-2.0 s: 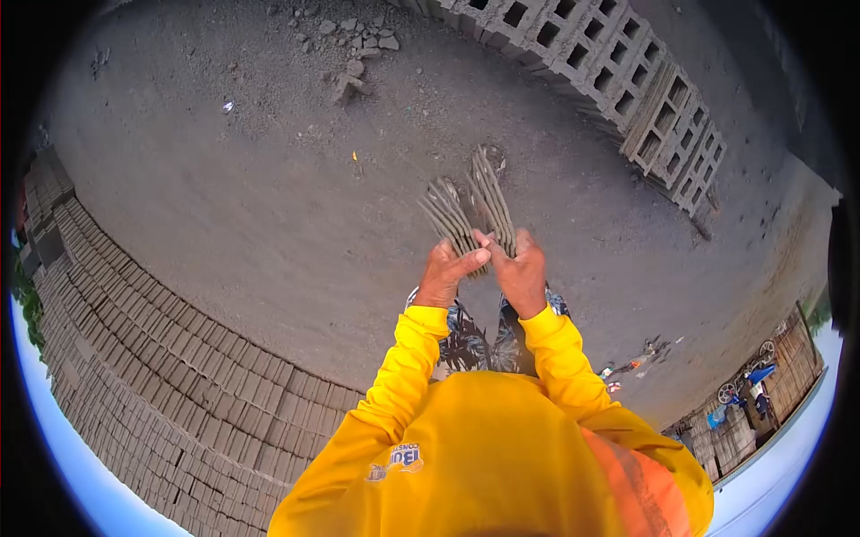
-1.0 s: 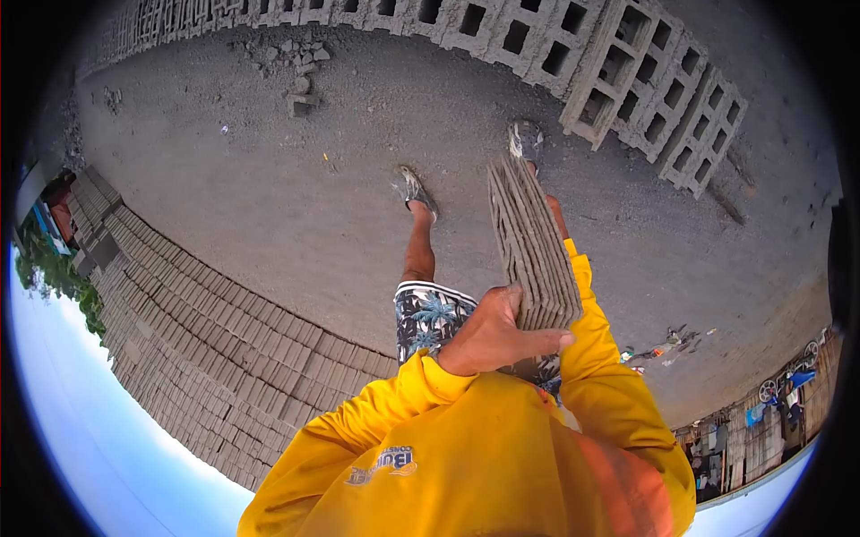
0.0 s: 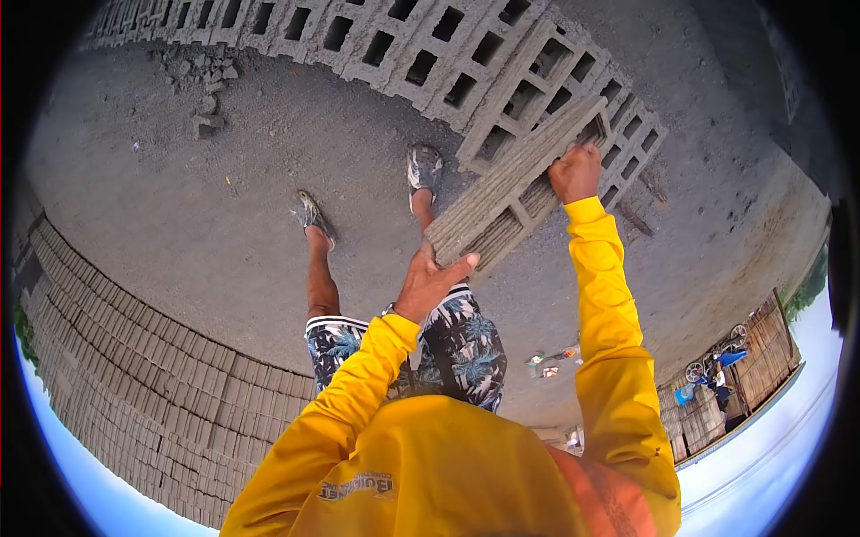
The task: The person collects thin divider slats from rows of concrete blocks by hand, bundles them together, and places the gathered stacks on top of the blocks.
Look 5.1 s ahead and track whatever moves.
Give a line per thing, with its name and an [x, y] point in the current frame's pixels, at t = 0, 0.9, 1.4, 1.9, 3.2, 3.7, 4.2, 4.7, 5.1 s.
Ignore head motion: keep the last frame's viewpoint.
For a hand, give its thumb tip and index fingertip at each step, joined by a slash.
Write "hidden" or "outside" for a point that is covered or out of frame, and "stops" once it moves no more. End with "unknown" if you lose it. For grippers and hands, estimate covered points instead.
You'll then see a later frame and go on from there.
bundle of gray divider slats: [517, 188] [520, 110] [504, 74] stops
left hand: [475, 257]/[460, 234] [460, 201]/[443, 197] [207, 241]/[218, 239] [129, 235]/[138, 234] [96, 141]/[103, 141] [92, 132]/[99, 131] [87, 126]/[93, 125] [60, 126]/[67, 119] unknown
right hand: [559, 153]/[562, 159] [548, 91]/[551, 74] [415, 203]/[436, 192] [121, 96]/[129, 83] [139, 18]/[142, 9] [120, 28]/[124, 16] [108, 33]/[113, 23] unknown

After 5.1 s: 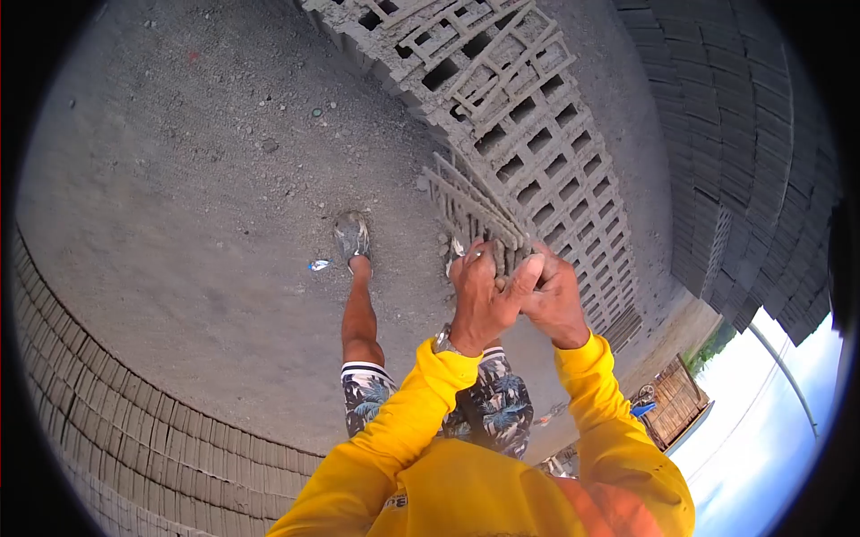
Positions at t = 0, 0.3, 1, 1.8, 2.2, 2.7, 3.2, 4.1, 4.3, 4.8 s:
bundle of gray divider slats: [477, 215] [290, 273] [340, 172] [347, 84] [308, 137] [240, 124] [232, 129] [221, 124] [218, 127] [226, 126]
bundle of gray divider slats: [517, 64] [517, 64] [526, 17] [530, 58] [502, 13] outside outside outside outside outside
left hand: [533, 268]/[521, 237] [305, 299]/[316, 280] [331, 239]/[331, 240] [326, 174]/[321, 175] [306, 207]/[306, 209] [260, 194]/[260, 194] [254, 184]/[254, 185] [251, 179]/[253, 179] [247, 177]/[249, 178] [257, 178]/[257, 178]
right hand: [503, 284]/[504, 253] [363, 339]/[361, 302] [473, 88]/[481, 79] [470, 119]/[479, 107] [438, 58]/[449, 56] [387, 13]/[405, 10] outside [362, 8]/[384, 5] [354, 17]/[378, 10] [357, 16]/[377, 8]

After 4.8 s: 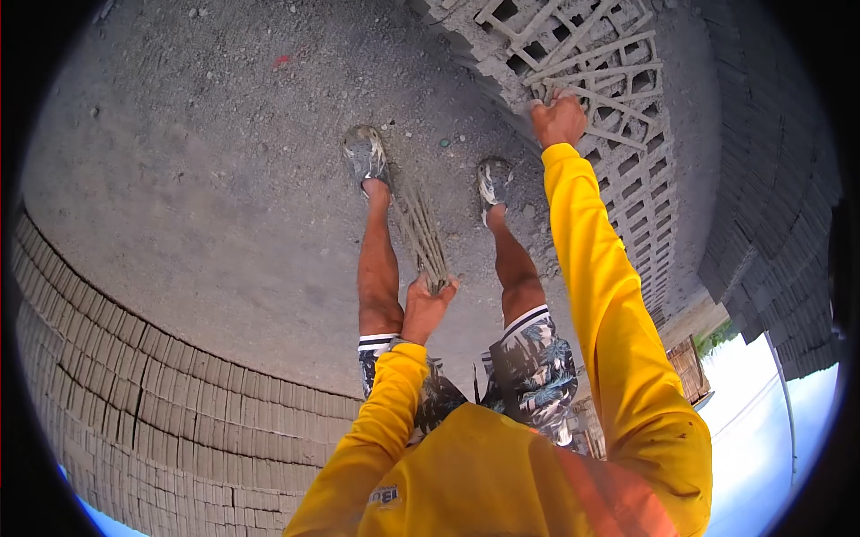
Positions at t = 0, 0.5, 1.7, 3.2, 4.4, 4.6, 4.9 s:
bundle of gray divider slats: [421, 235] [436, 237] [427, 231] [404, 224] [420, 308] [348, 334] [322, 357]
bundle of gray divider slats: [598, 83] [602, 90] [580, 80] [604, 69] [571, 341] [565, 384] [589, 413]
left hand: [455, 284]/[451, 279] [465, 285]/[460, 279] [456, 278]/[452, 271] [436, 284]/[434, 276] [380, 347]/[376, 344] [304, 373]/[303, 367] [339, 343]/[333, 337]
right hand: [537, 102]/[555, 95] [535, 103]/[560, 102] [513, 105]/[535, 100] [532, 103]/[552, 96] [579, 354]/[577, 350] [576, 399]/[576, 398] [598, 409]/[598, 406]

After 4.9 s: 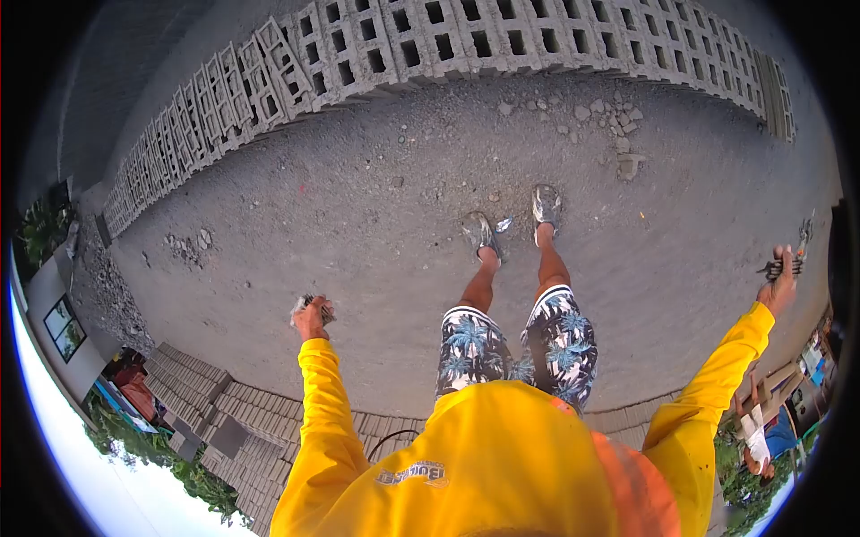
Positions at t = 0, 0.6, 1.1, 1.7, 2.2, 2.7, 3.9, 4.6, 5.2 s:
bundle of gray divider slats: [313, 310] [392, 240] [390, 283] [447, 244] [447, 268] [590, 266] [779, 334] [824, 268] hidden
bundle of gray divider slats: [781, 268] [653, 208] [785, 240] [711, 225] [799, 238] [639, 229] hidden hidden hidden
left hand: [321, 297]/[321, 297] [358, 272]/[356, 269] [402, 263]/[397, 263] [415, 284]/[409, 282] [466, 243]/[461, 244] [617, 283]/[607, 273] [787, 343]/[779, 338] unknown
right hand: [786, 250]/[786, 247] [699, 224]/[696, 223] [757, 219]/[760, 224] [740, 244]/[737, 243] [772, 216]/[775, 226] [640, 275]/[632, 257] [768, 327]/[758, 316] [797, 246]/[791, 244] [817, 185]/[813, 183]

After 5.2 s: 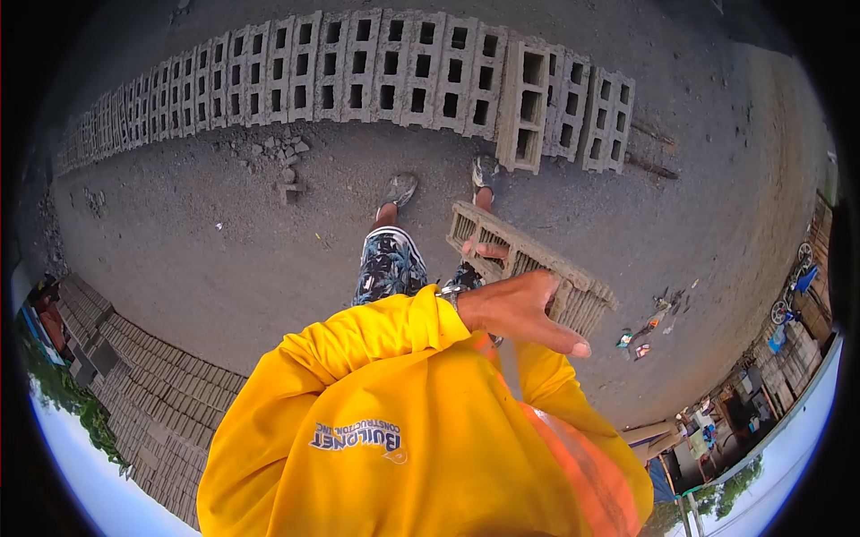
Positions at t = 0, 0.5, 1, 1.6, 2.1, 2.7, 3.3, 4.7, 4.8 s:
bundle of gray divider slats: [531, 266] [547, 143] [542, 118] [534, 109] [536, 109] [545, 100] stops
left hand: [582, 354]/[572, 312] [527, 197]/[507, 190] [548, 186]/[519, 182] [528, 168]/[505, 178] [509, 129]/[506, 134] [401, 232]/[393, 234] [269, 367]/[278, 362] [74, 260]/[80, 259] [74, 238]/[80, 236]
right hand: [502, 240]/[501, 236] [567, 116]/[569, 114] [543, 90]/[544, 86] [536, 95]/[533, 75] [563, 123]/[542, 127] [572, 200]/[575, 207] [372, 271]/[380, 269] [128, 175]/[135, 177] [123, 177]/[129, 179]

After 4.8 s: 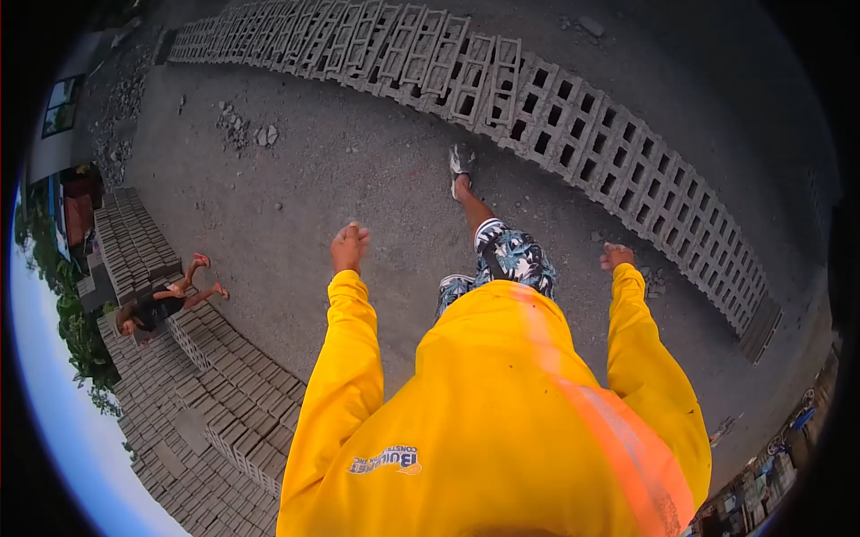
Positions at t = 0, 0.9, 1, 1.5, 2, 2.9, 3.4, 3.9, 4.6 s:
bundle of gray divider slats: [503, 83] [458, 65] [456, 67] [426, 48] [438, 40] outside [250, 57] [266, 68] [283, 33]
gray ladder-shaped slat: hidden [442, 77] [442, 77] [442, 77] [421, 66] outside hidden hidden hidden
gray ladder-shaped slat: hidden hidden hidden hidden hidden [393, 38] [393, 38] [393, 38] [321, 34]
left hand: [356, 222]/[359, 224] [392, 158]/[395, 165] [383, 148]/[385, 157] [400, 81]/[404, 89] [416, 77]/[417, 82] outside/[368, 1] [287, 91]/[296, 94] [283, 115]/[287, 118] [294, 81]/[302, 84]
right hand: [606, 244]/[604, 250] [468, 119]/[470, 111] [466, 120]/[469, 112] [433, 100]/[440, 93] [437, 95]/[443, 86] [425, 1]/[429, 4] [292, 99]/[298, 100] [301, 92]/[303, 90] [317, 66]/[322, 60]

